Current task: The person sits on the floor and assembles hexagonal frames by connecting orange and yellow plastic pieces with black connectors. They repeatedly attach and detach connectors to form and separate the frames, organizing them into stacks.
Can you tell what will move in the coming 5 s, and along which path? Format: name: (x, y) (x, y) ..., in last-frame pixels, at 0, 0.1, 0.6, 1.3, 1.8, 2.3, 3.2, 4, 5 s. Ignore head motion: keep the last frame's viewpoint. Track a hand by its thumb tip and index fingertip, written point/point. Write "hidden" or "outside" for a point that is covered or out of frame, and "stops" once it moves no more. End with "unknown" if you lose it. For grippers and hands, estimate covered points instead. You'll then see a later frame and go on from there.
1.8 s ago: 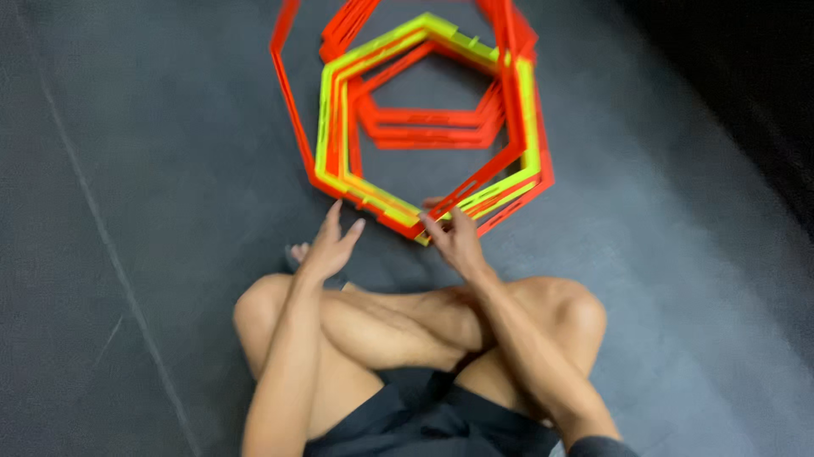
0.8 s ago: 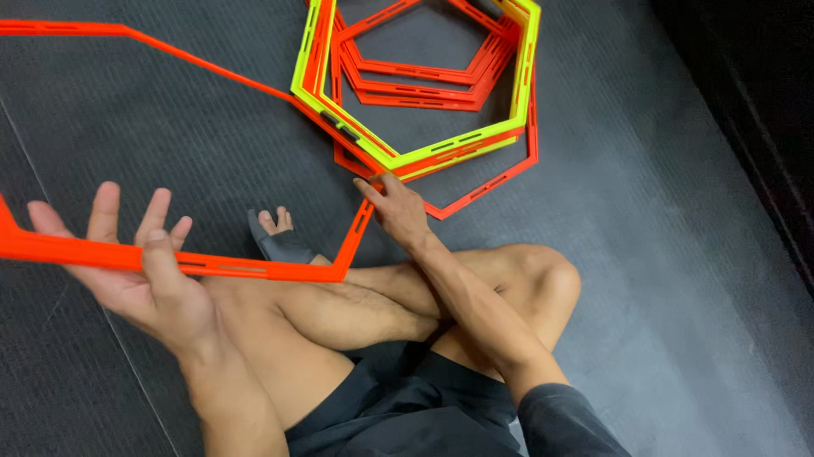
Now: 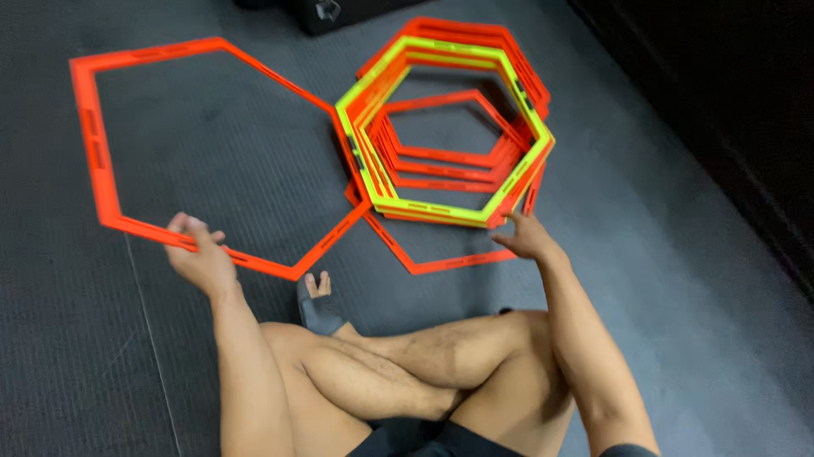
orange hexagonal frame: (219, 155) (237, 152) (252, 166) (289, 172) (306, 190) (304, 177) (319, 148) (311, 154) (298, 149)
stack of linked yellow and orange hexagonal frames: (445, 132) (455, 130) (447, 136) (482, 148) (504, 185) (490, 175) (480, 148) (480, 143) (475, 136)
left hand: (189, 228)/(182, 220) (216, 221)/(203, 215) (249, 236)/(209, 239) (268, 219)/(224, 230) (384, 213)/(372, 207) (405, 199)/(400, 208) (413, 197)/(410, 200) (412, 207)/(409, 210) (409, 186)/(405, 183)
right hand: (490, 241)/(500, 218) (505, 240)/(516, 224) (478, 231)/(491, 214) (470, 242)/(476, 236) (481, 291)/(488, 288) (487, 290)/(490, 294) (416, 182)/(405, 178) (410, 194)/(419, 193) (415, 208)/(423, 202)

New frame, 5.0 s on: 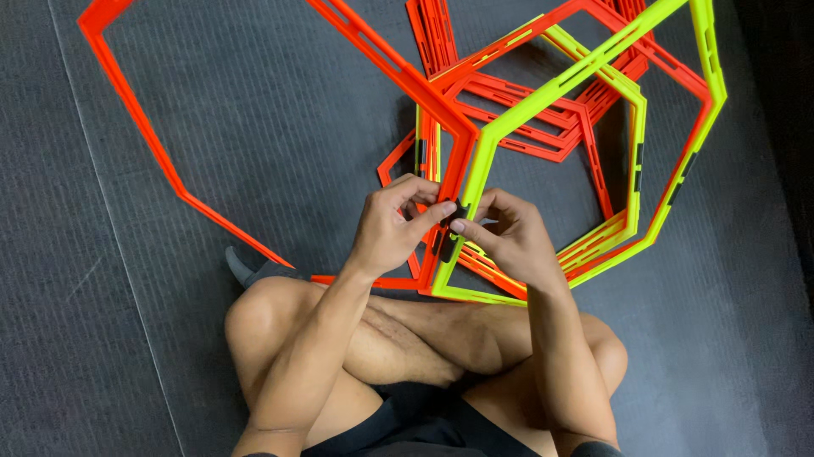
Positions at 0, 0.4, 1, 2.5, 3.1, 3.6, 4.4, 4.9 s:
orange hexagonal frame: (293, 127) (281, 125) (321, 126) (295, 128) (309, 130) (253, 149) (283, 153) (308, 129)
stack of linked yellow and orange hexagonal frames: (566, 152) (567, 151) (557, 154) (563, 165) (574, 162) (585, 161) (609, 177) (584, 169)
left hand: (452, 207)/(446, 198) (447, 199)/(443, 186) (443, 229)/(438, 207) (450, 209)/(441, 206) (459, 206)/(441, 193) (486, 253)/(482, 239) (482, 269)/(490, 251) (471, 240)/(474, 222)
right hand: (451, 229)/(462, 219) (447, 213)/(462, 208) (453, 229)/(453, 207) (450, 218)/(450, 189) (453, 252)/(454, 237) (462, 279)/(469, 260) (472, 285)/(483, 264) (479, 250)/(490, 229)

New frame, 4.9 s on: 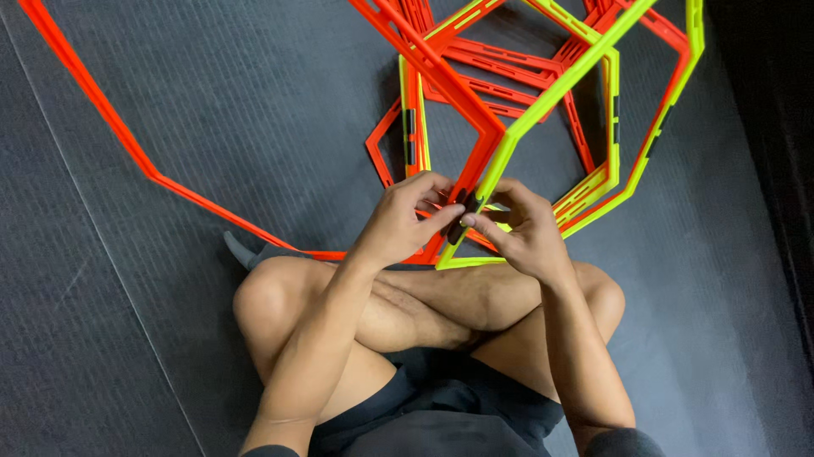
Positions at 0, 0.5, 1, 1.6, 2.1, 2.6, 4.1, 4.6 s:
orange hexagonal frame: (280, 108) (244, 111) (233, 111) (274, 110) (232, 126) (249, 125) (281, 116) (276, 107)
stack of linked yellow and orange hexagonal frames: (560, 127) (564, 117) (553, 112) (556, 116) (559, 117) (551, 115) (544, 119) (560, 122)
left hand: (456, 209)/(457, 191) (447, 188)/(444, 180) (439, 183)/(435, 177) (436, 186)/(431, 176) (479, 163)/(483, 134) (486, 172)/(482, 127) (458, 193)/(465, 177) (457, 202)/(465, 188)
right hand: (465, 218)/(474, 196) (451, 202)/(468, 191) (445, 191)/(462, 180) (454, 215)/(447, 196) (462, 230)/(461, 205) (465, 232)/(463, 204) (462, 218)/(460, 192) (463, 223)/(460, 188)

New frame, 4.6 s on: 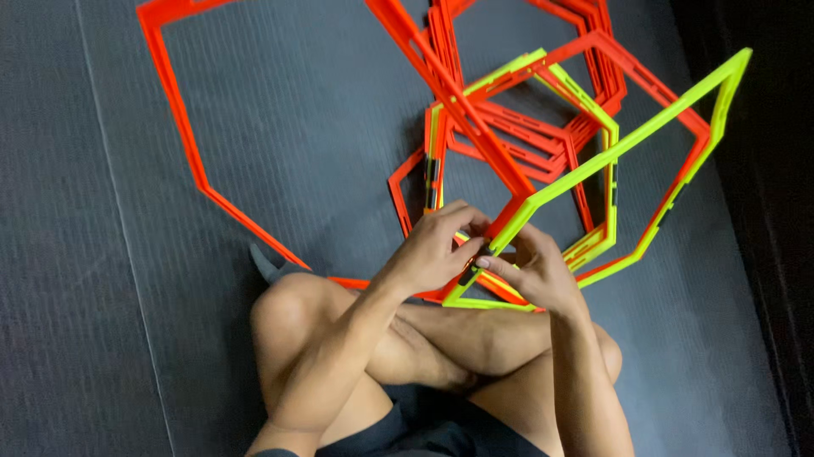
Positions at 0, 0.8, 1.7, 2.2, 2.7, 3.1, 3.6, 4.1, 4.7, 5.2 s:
orange hexagonal frame: (333, 140) (369, 135) (370, 134) (389, 127) (364, 109) (366, 104) (368, 144) (354, 144) (344, 139) (336, 146)
stack of linked yellow and orange hexagonal frames: (579, 184) (563, 187) (574, 177) (593, 175) (584, 169) (574, 173) (588, 177) (596, 176) (603, 175) (593, 167)
left hand: (481, 242)/(489, 230) (465, 249)/(470, 217) (472, 252)/(465, 230) (479, 257)/(472, 234) (460, 247)/(456, 239) (465, 252)/(465, 246) (488, 202)/(488, 175) (503, 225)/(492, 195) (512, 240)/(500, 211) (511, 244)/(504, 211)
right hand: (481, 263)/(482, 231) (470, 250)/(468, 236) (471, 240)/(481, 232) (491, 229)/(499, 220) (477, 214)/(486, 200) (480, 222)/(489, 210) (470, 254)/(483, 242) (469, 256)/(486, 245) (470, 262)/(482, 236) (488, 256)/(489, 232)

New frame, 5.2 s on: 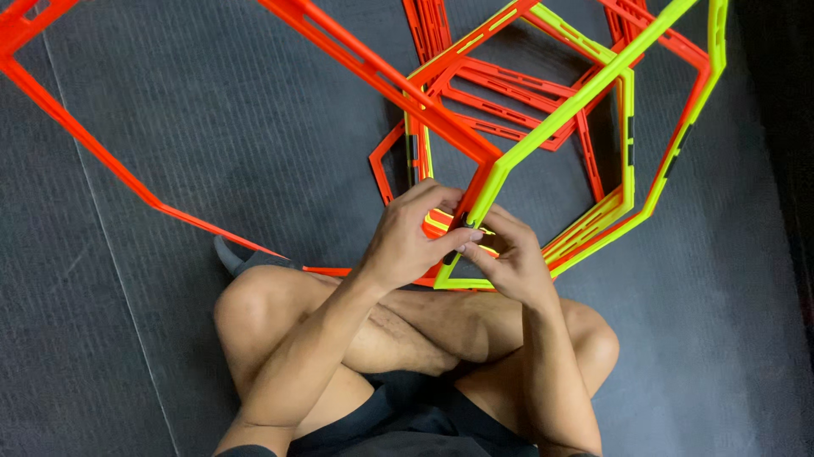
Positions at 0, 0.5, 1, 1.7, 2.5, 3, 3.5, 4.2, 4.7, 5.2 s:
orange hexagonal frame: (261, 133) (279, 139) (261, 155) (310, 150) (335, 143) (264, 217) (262, 205) (260, 186) (302, 167) (392, 139)
stack of linked yellow and orange hexagonal frames: (572, 142) (558, 137) (550, 139) (558, 143) (576, 145) (577, 155) (559, 152) (545, 148) (545, 151) (536, 139)
left hand: (474, 236)/(466, 198) (475, 204)/(488, 184) (480, 231)/(482, 215) (458, 242)/(478, 206) (504, 268)/(523, 210) (530, 294)/(530, 274) (520, 288)/(523, 274) (530, 267)/(544, 248) (530, 246)/(545, 215) (515, 273)/(514, 253)
right hand: (455, 248)/(456, 220) (462, 255)/(462, 223) (475, 263)/(475, 238) (470, 255)/(478, 215) (496, 298)/(504, 263) (489, 304)/(500, 273) (488, 297)/(498, 273) (513, 294)/(527, 301) (485, 288)/(501, 278) (520, 234)/(529, 211)

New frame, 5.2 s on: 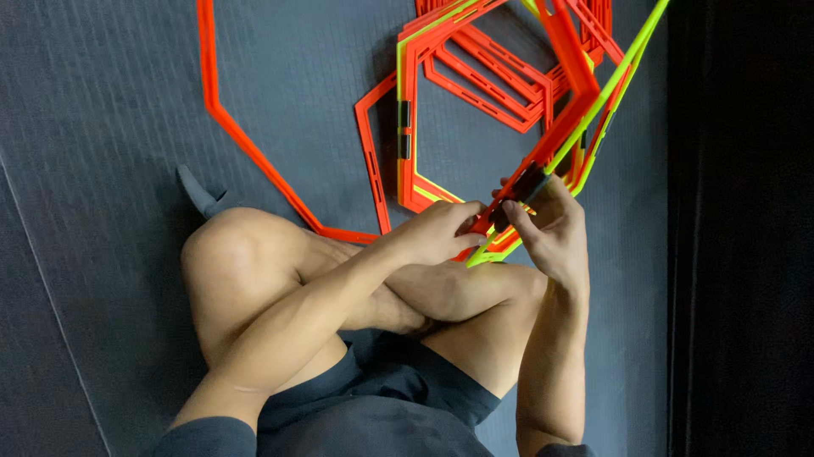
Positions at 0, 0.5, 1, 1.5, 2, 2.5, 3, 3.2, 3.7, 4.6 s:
orange hexagonal frame: (375, 89) (380, 81) (473, 82) (471, 87) (297, 73) (254, 187) (487, 208) (513, 173) (524, 169) (536, 165)
stack of linked yellow and orange hexagonal frames: (528, 114) (520, 119) (548, 114) (582, 138) (596, 132) (504, 138) (487, 140) (491, 134) (488, 132) (486, 106)
left hand: (483, 243)/(482, 224) (484, 231)/(484, 215) (331, 83)/(269, 10) (326, 103)/(299, 87) outside outside/(241, 176) (615, 293)/(598, 153) (594, 284)/(611, 202) (360, 151)/(348, 148) (386, 126)/(385, 126)
right hand: (497, 206)/(509, 184) (493, 208)/(502, 193) (589, 208)/(595, 191) (603, 232)/(617, 211) (533, 171)/(540, 153) (394, 178)/(394, 178) (379, 193)/(385, 187) (385, 199)/(394, 189) (377, 196)/(385, 189) (393, 173)/(401, 163)

